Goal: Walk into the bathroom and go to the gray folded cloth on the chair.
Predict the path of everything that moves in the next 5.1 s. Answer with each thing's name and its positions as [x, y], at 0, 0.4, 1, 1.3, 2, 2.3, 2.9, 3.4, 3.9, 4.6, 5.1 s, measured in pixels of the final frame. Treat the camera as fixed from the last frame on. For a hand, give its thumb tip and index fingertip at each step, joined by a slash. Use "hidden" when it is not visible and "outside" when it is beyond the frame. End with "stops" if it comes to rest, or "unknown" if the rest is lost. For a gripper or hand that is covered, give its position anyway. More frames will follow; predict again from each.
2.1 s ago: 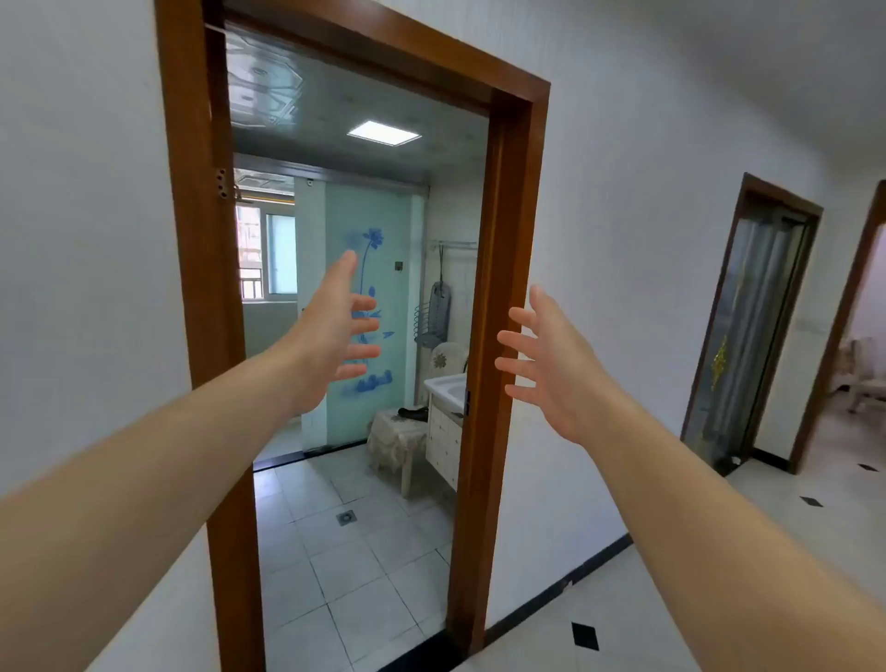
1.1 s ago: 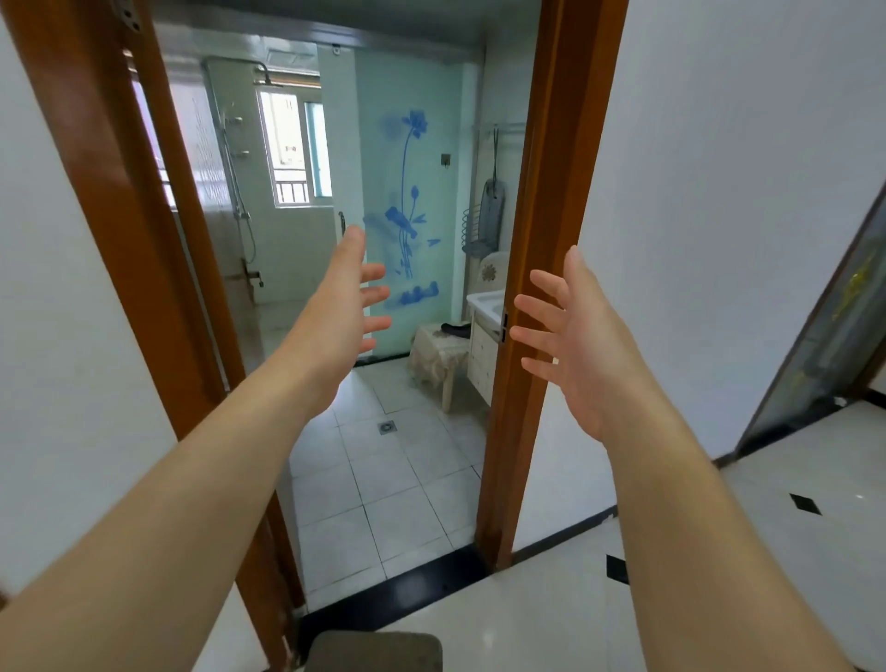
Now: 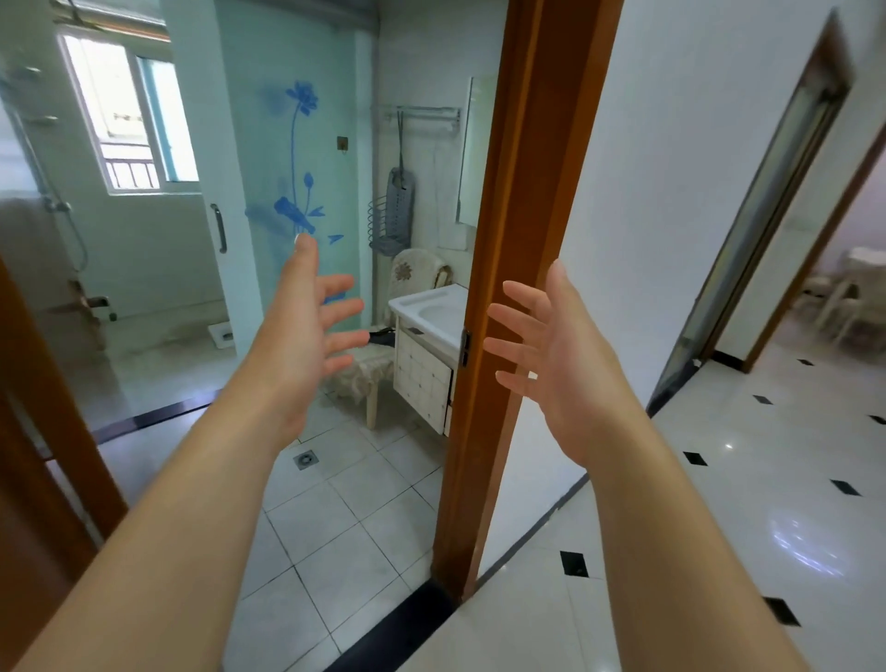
left hand: [302, 237]/[358, 270] [346, 225]/[385, 258] [423, 216]/[443, 240] [414, 223]/[426, 247] [326, 198]/[347, 218] [304, 186]/[326, 208] [309, 175]/[328, 195] [308, 159]/[323, 178] [295, 159]/[310, 176] [254, 168]/[275, 183] [263, 167]/[280, 181]
right hand: [550, 264]/[506, 278] [539, 253]/[502, 269] [553, 235]/[523, 247] [528, 240]/[500, 251] [435, 209]/[416, 221] [410, 198]/[394, 210] [400, 186]/[385, 197] [393, 171]/[377, 181] [372, 170]/[359, 179] [326, 177]/[319, 187] [329, 177]/[322, 187]

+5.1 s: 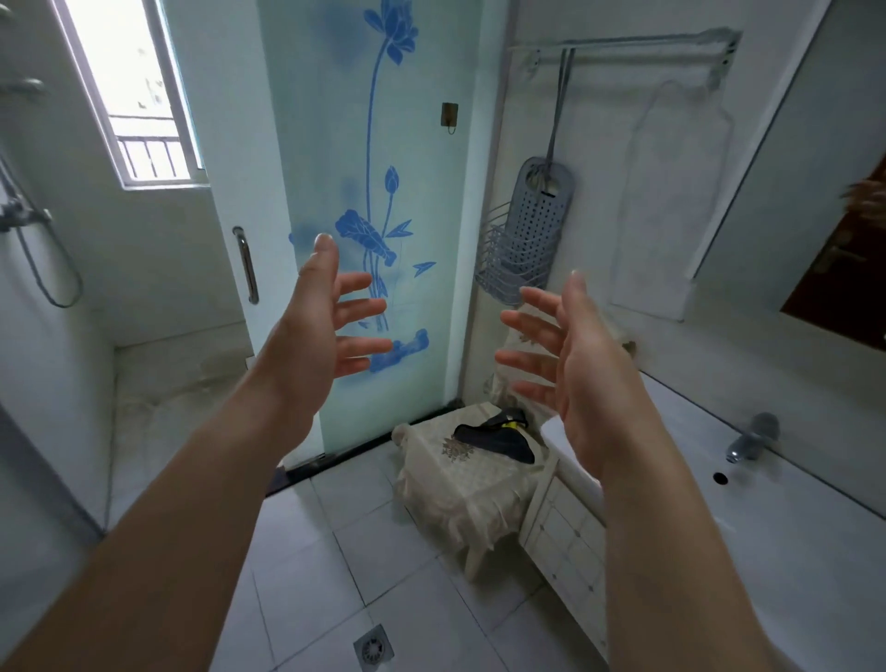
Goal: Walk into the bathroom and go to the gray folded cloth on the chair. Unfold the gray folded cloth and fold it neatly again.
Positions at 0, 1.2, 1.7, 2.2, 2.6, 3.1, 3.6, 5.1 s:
left hand: [320, 237]/[379, 272] [356, 178]/[389, 206] [351, 182]/[384, 211] [407, 179]/[432, 206] [445, 186]/[465, 212] [462, 217]/[478, 243] [471, 273]/[480, 295] [461, 401]/[464, 419]
right hand: [579, 271]/[519, 287] [490, 208]/[466, 221] [457, 213]/[446, 226] [502, 214]/[488, 224] [528, 222]/[515, 230] [519, 255]/[511, 263] [513, 298]/[505, 306] [494, 418]/[493, 420]

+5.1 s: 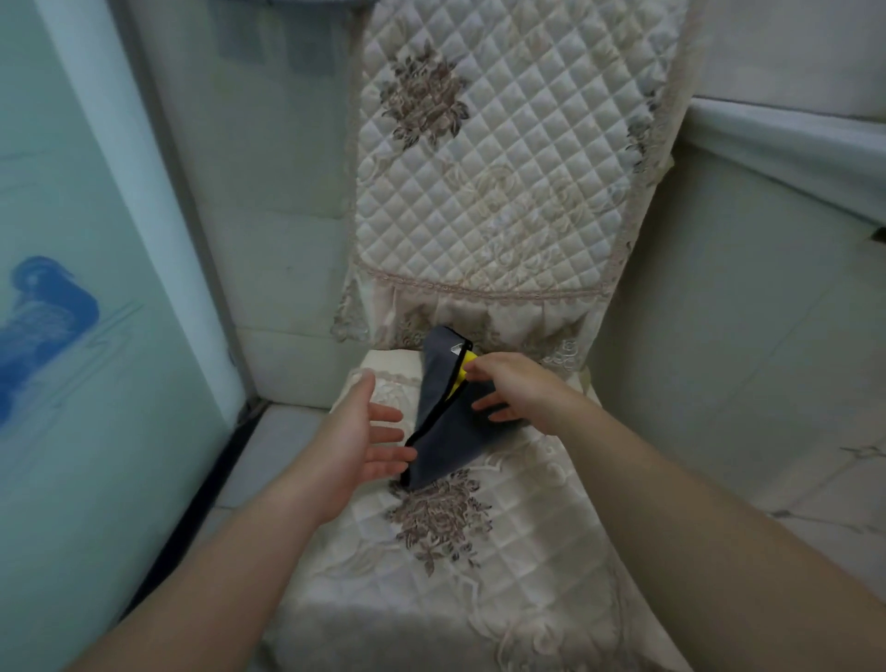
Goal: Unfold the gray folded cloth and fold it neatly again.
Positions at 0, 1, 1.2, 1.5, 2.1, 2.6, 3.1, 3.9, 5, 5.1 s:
gray and yellow cloth: [451, 413] [462, 407] [461, 408] [455, 418] [457, 413] [467, 403] [471, 422] [448, 428] [536, 264] [536, 245]
left hand: [368, 378]/[403, 422] [355, 366]/[398, 413] [351, 368]/[395, 415] [338, 379]/[383, 431] [308, 364]/[359, 414] [349, 313]/[372, 342] [384, 355]/[394, 333] [355, 450]/[363, 440] outside outside
right hand: [471, 364]/[462, 371] [472, 348]/[457, 370] [466, 352]/[452, 369] [449, 367]/[444, 394] [530, 352]/[509, 365] [568, 417]/[559, 424] [536, 439]/[540, 409] [506, 468]/[500, 451] [808, 25]/[802, 23] outside

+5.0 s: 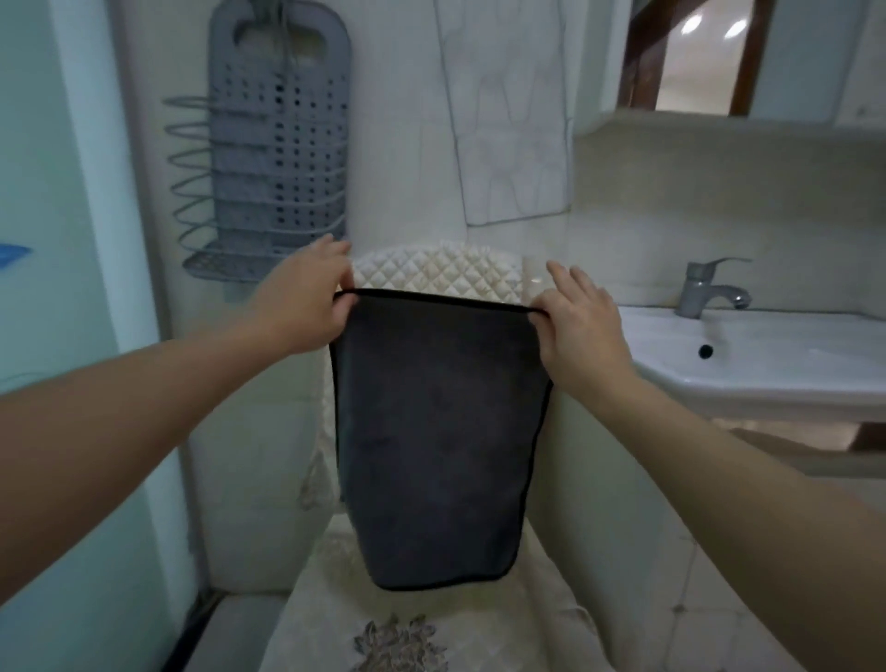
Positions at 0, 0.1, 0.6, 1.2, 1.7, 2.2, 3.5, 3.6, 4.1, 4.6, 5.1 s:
gray and yellow cloth: [440, 435] [436, 425] [451, 465] [435, 404] [423, 595] [422, 604] [422, 589] stops
left hand: [346, 306]/[342, 300] [343, 277]/[340, 271] [356, 306]/[345, 304] [352, 370]/[347, 364] [329, 620]/[314, 620] [324, 647]/[309, 643] [348, 570]/[343, 566] [351, 573]/[347, 567] [404, 627]/[400, 580] [365, 648]/[366, 588] [335, 664]/[360, 625]
right hand: [538, 316]/[540, 312] [546, 291]/[546, 289] [534, 304]/[531, 305] [520, 375]/[524, 379] [513, 627]/[525, 635] [507, 647]/[518, 648] [492, 575]/[493, 579] [488, 578]/[491, 579] [449, 628]/[455, 584] [458, 650]/[465, 593] outside/[497, 660]

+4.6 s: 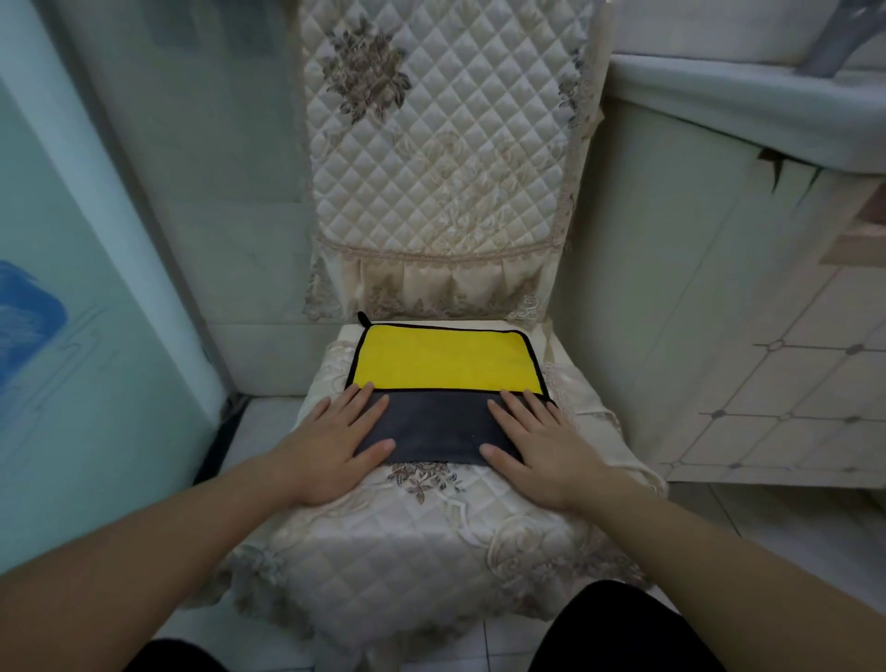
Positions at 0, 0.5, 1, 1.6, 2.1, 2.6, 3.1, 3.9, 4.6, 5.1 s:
gray and yellow cloth: [442, 394] [443, 392] [446, 429] [454, 400] [451, 394] [454, 398] [448, 399] [454, 399] [455, 401] [448, 400]
left hand: [389, 441]/[385, 390] [359, 453]/[382, 422] [337, 496]/[327, 498] [346, 370]/[341, 374] [372, 345]/[361, 335] [453, 384]/[438, 352] [407, 387]/[382, 350] [453, 381]/[431, 348] [452, 380]/[431, 349] [551, 452]/[530, 400]
right hand: [485, 445]/[490, 396] [524, 466]/[522, 453] [549, 504]/[552, 504] [553, 366]/[552, 364] [513, 352]/[519, 337] [464, 385]/[473, 356] [492, 387]/[506, 355] [471, 380]/[485, 353] [493, 399]/[511, 367] [531, 397]/[522, 374]

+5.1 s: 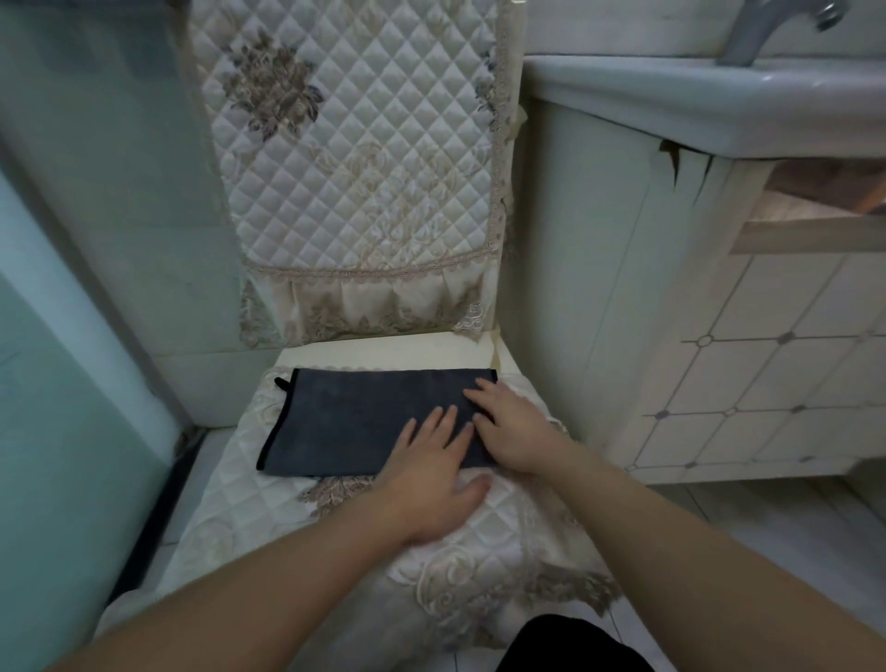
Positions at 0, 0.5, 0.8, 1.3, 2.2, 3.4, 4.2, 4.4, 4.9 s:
gray and yellow cloth: [383, 423] [391, 419] [390, 420] [390, 419] [347, 402] [353, 421] [335, 424] [321, 425] [329, 421]
left hand: [488, 471]/[470, 415] [516, 457]/[501, 433] [513, 452]/[504, 435] [508, 444]/[503, 443] [302, 396]/[313, 420] [357, 414]/[343, 377] [282, 410]/[279, 407] [258, 426]/[257, 432] [273, 469]/[285, 450]
right hand: [473, 411]/[466, 387] [503, 348]/[496, 358] [491, 369]/[491, 372] [488, 371]/[493, 370] [357, 304]/[360, 306] [361, 394]/[370, 363] [361, 381]/[367, 370] [341, 398]/[343, 393] [382, 470]/[379, 454]

